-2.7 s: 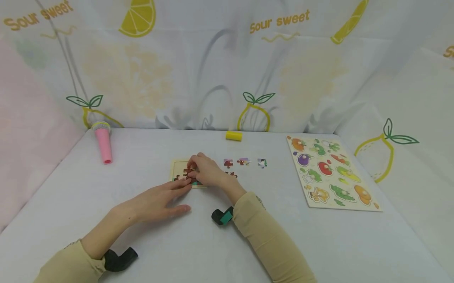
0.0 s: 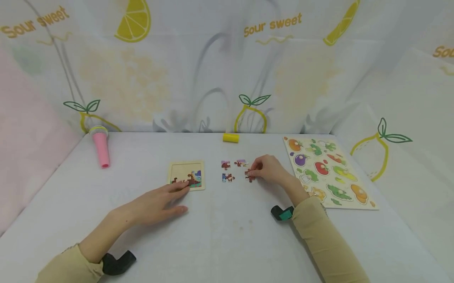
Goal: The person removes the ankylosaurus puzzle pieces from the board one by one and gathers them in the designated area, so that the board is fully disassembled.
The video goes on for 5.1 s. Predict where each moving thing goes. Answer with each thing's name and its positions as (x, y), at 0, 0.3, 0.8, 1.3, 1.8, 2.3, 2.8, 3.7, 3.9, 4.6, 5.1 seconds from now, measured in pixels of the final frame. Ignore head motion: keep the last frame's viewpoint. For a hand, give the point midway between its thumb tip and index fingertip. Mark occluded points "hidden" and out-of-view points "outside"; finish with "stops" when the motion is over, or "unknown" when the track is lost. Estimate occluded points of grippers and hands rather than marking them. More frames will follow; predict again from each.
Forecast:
right hand: (247, 174) (247, 176) (246, 177) (247, 177) (248, 177) (219, 163) (193, 166) (189, 175) (190, 175) stops

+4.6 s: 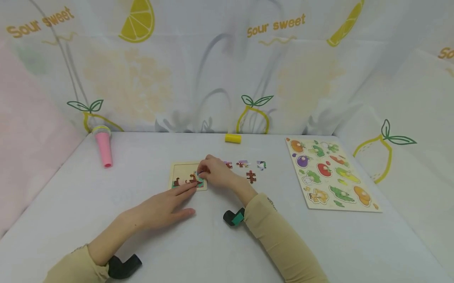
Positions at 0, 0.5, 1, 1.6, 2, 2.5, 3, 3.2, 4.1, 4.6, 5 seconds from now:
blue and purple puzzle piece: (197, 176) (197, 176) (197, 176) (197, 175) (199, 172) (198, 173) (199, 170) (199, 167) (262, 163) (270, 175) (270, 177)
right hand: (195, 175) (195, 174) (193, 173) (192, 173) (191, 175) (192, 176) (193, 174) (194, 170) (258, 161) (267, 171) (268, 175)

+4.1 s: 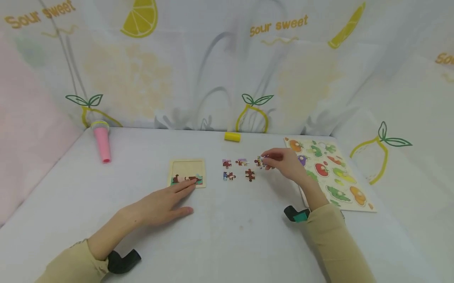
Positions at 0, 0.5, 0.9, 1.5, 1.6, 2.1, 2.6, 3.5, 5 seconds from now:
blue and purple puzzle piece: (262, 162) (269, 174) (269, 176) (269, 177) (269, 177) stops
left hand: (190, 198) (191, 197) (191, 198) (191, 198) (191, 197) (191, 197) (191, 197) (191, 197) (176, 198)
right hand: (258, 160) (266, 169) (267, 174) (266, 179) (265, 178) (263, 175) (264, 175) (264, 174) (179, 174)

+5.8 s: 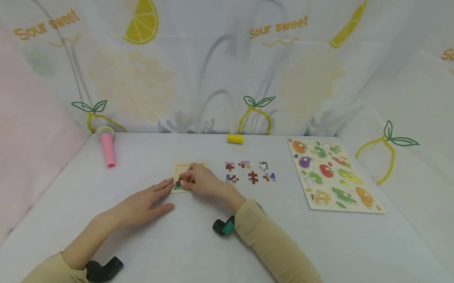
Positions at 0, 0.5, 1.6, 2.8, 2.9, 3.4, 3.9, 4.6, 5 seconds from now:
green and brown corner puzzle piece: (179, 185) (178, 185) (179, 184) (181, 182) (183, 178) (221, 176) (228, 190) stops
right hand: (176, 182) (175, 182) (175, 182) (178, 177) (178, 175) (214, 173) (223, 186) stops

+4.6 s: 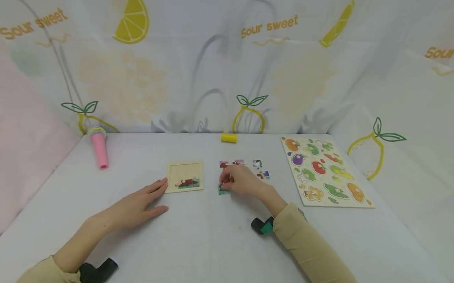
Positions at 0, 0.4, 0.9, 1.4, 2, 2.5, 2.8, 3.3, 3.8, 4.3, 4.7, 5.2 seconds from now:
right hand: (217, 186) (217, 188) (218, 191) (220, 193) (219, 193) (220, 193) (218, 190) (184, 178) (178, 185) (176, 190) stops

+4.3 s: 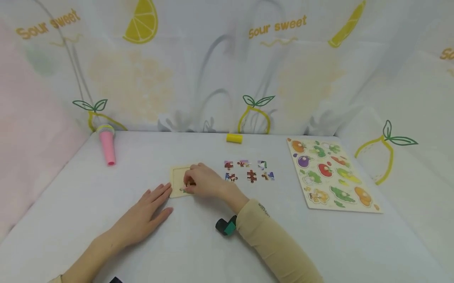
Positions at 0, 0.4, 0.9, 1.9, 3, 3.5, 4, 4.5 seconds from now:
brown puzzle piece with green edge: (187, 187) (187, 189) (187, 188) (186, 188) (186, 187) (225, 178) (247, 184) (249, 191)
right hand: (181, 188) (179, 190) (180, 190) (180, 189) (179, 188) (218, 178) (242, 182) (245, 191)

